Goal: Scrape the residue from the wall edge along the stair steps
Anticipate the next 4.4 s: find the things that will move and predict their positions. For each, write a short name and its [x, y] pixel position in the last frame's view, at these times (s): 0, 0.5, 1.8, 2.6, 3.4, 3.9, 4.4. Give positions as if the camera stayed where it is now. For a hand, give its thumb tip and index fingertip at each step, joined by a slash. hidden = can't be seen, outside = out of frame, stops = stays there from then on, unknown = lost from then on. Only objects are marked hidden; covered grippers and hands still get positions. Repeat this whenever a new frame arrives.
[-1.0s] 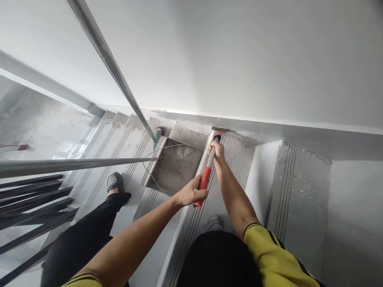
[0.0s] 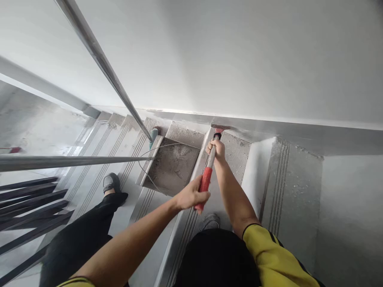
long scraper with red grip: [209, 164] [202, 161] [190, 155] [178, 151] [173, 146] [183, 145] [186, 146]
left hand: [211, 196]/[209, 185] [204, 177]/[199, 181] [189, 177]/[187, 175] [169, 164]/[170, 160] [151, 155]/[154, 157] [156, 153]/[162, 152] [157, 161]/[164, 156]
right hand: [212, 143]/[214, 143] [204, 141]/[207, 144] [193, 141]/[196, 142] [189, 133]/[191, 137] [184, 131]/[185, 133] [198, 132]/[199, 135] [199, 128]/[200, 132]

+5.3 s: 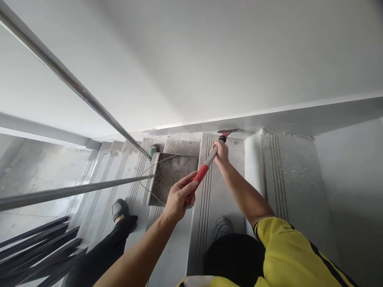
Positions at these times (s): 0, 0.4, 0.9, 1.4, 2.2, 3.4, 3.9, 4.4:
long scraper with red grip: [209, 159] [212, 158] [211, 158] [212, 157] [227, 157] [226, 159] [215, 155] [213, 159]
left hand: [197, 182]/[196, 174] [207, 178]/[210, 169] [203, 176]/[206, 167] [207, 176]/[207, 168] [225, 178]/[221, 169] [219, 180]/[219, 168] [211, 176]/[212, 166] [211, 174]/[207, 167]
right hand: [215, 142]/[217, 145] [217, 142]/[221, 146] [215, 142]/[218, 146] [214, 142]/[218, 147] [226, 141]/[229, 145] [229, 140]/[231, 144] [221, 140]/[224, 143] unknown

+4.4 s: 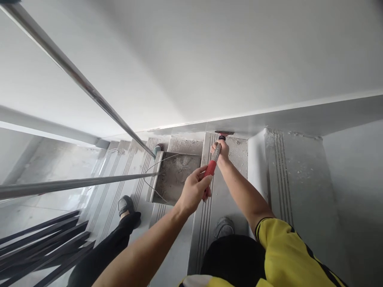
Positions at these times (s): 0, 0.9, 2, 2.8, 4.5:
long scraper with red grip: [215, 157] [205, 157] [195, 157] [187, 156] [192, 159]
left hand: [212, 172]/[209, 164] [201, 169]/[198, 162] [181, 171]/[185, 164] [174, 171]/[181, 164] [180, 174]/[183, 167]

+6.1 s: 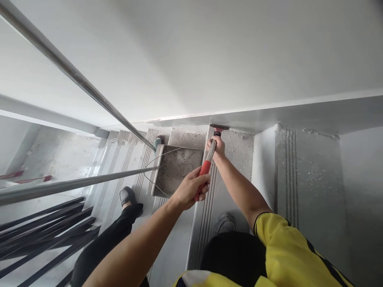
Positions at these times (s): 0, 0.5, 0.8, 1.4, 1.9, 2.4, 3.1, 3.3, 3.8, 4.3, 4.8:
long scraper with red grip: [209, 158] [222, 162] [225, 161] [236, 161] [244, 163] [246, 164] [227, 163] [221, 165] [227, 205] [225, 180] [231, 165]
left hand: [212, 175]/[208, 174] [230, 180]/[223, 179] [233, 179]/[225, 178] [246, 182]/[240, 182] [257, 184]/[249, 182] [257, 184]/[249, 181] [237, 183]/[229, 182] [225, 190]/[222, 186] [220, 221]/[215, 226] [215, 193]/[209, 197] [226, 170]/[219, 183]
right hand: [212, 137]/[214, 142] [222, 140]/[225, 145] [224, 141]/[228, 146] [235, 142]/[237, 146] [241, 143]/[244, 149] [243, 145]/[246, 150] [227, 143]/[228, 146] [224, 145]/[225, 149] [238, 187]/[240, 189] [237, 170]/[240, 171] [241, 151]/[243, 151]

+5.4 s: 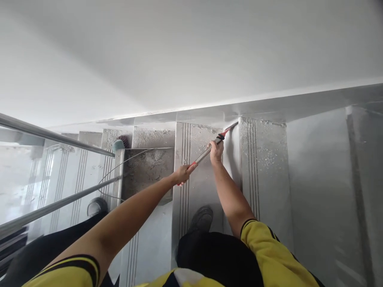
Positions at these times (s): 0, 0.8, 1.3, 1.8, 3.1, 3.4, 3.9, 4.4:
long scraper with red grip: [203, 155] [204, 150] [203, 152] [203, 152] [198, 164] [200, 156] [199, 153] [199, 146]
left hand: [197, 166]/[194, 175] [196, 162]/[191, 172] [196, 163]/[193, 173] [197, 164]/[193, 173] [191, 176]/[186, 184] [189, 167]/[184, 174] [190, 164]/[182, 175] [189, 156]/[180, 166]
right hand: [212, 143]/[215, 142] [211, 140]/[213, 139] [211, 141]/[212, 142] [210, 142]/[212, 143] [207, 156]/[210, 156] [207, 149]/[208, 150] [207, 145]/[208, 146] [207, 139]/[208, 141]

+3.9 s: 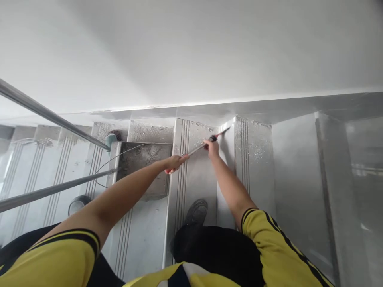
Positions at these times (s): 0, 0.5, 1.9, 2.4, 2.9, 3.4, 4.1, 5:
long scraper with red grip: [196, 149] [197, 142] [190, 163] [191, 150] [196, 146] [196, 143] [199, 138] [203, 142]
left hand: [189, 158]/[179, 169] [187, 150]/[178, 161] [178, 170]/[173, 186] [183, 163]/[171, 167] [178, 164]/[174, 163] [178, 163]/[175, 162] [179, 160]/[175, 159] [186, 166]/[182, 164]
right hand: [204, 142]/[205, 143] [204, 136]/[205, 138] [202, 148]/[202, 151] [204, 139]/[206, 141] [206, 135]/[209, 137] [207, 134]/[209, 135] [208, 132]/[210, 133] [211, 132]/[214, 133]

